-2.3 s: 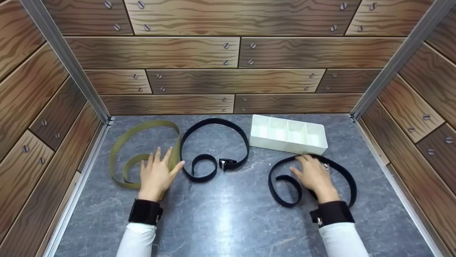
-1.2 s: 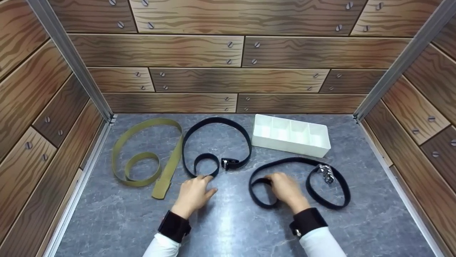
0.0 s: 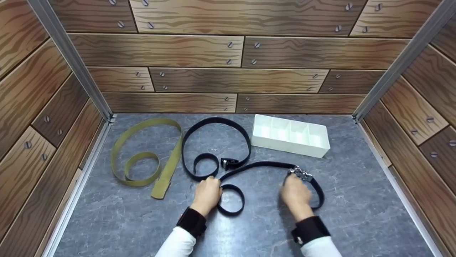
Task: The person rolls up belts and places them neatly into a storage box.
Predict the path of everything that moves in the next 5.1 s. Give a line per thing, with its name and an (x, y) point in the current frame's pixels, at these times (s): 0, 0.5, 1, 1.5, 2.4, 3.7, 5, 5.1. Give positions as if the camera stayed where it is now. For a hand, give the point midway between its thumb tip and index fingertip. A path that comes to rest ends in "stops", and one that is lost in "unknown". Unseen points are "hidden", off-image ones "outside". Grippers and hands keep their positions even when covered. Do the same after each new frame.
black belt with silver buckle: (262, 164) (264, 157) (263, 157) (260, 157) stops
left hand: (225, 190) (216, 191) (217, 191) (220, 192) (223, 196) (225, 195) stops
right hand: (293, 184) (323, 190) unknown

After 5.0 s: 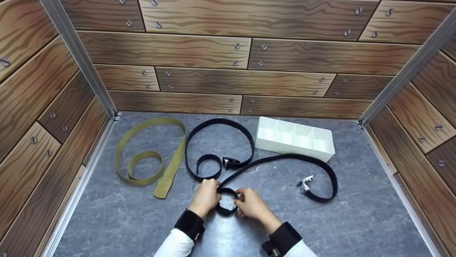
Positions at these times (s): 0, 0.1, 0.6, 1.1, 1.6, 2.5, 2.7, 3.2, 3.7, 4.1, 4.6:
black belt with silver buckle: (262, 160) (262, 160) (261, 162) (260, 162) (258, 165) (256, 164) (254, 164) (253, 165) (250, 168) stops

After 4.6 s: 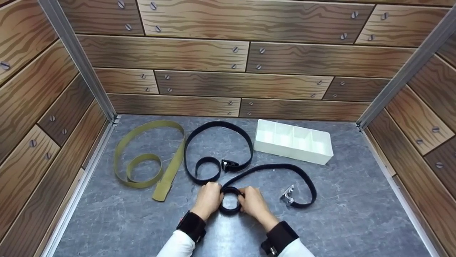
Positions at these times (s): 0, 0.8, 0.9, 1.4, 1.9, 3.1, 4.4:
right hand: (244, 194) (243, 197) (242, 195) (290, 194) (318, 196) (239, 196) (243, 196)

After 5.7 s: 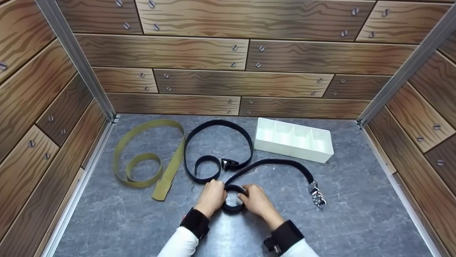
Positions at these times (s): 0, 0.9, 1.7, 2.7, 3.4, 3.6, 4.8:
black belt with silver buckle: (235, 176) (233, 178) (232, 180) (234, 184) (237, 189) (237, 189) (242, 188)

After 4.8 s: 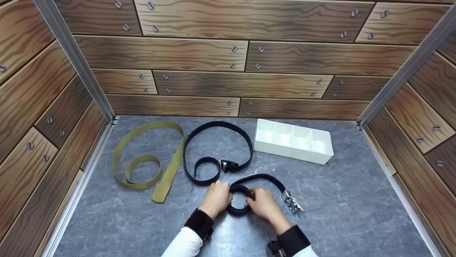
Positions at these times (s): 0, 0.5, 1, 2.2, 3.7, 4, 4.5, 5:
right hand: (253, 197) (254, 198) (253, 200) (254, 198) (266, 187) (256, 192) (253, 196) (251, 191)

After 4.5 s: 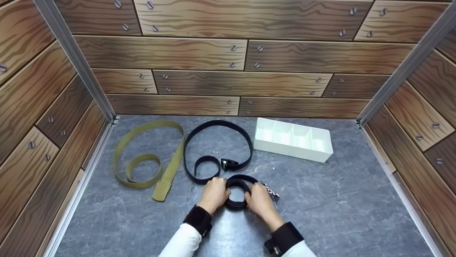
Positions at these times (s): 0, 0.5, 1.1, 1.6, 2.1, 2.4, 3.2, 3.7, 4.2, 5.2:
black belt with silver buckle: (239, 187) (238, 194) (239, 195) (240, 198) (241, 198) (241, 199) (240, 194) (237, 191) (236, 193) (242, 190)
left hand: (233, 190) (235, 191) (235, 192) (237, 194) (238, 194) (238, 195) (238, 182) (237, 177) (237, 178) (244, 179)
right hand: (253, 195) (251, 190) (254, 194) (255, 194) (257, 197) (258, 197) (252, 181) (248, 183) (246, 188) (253, 183)

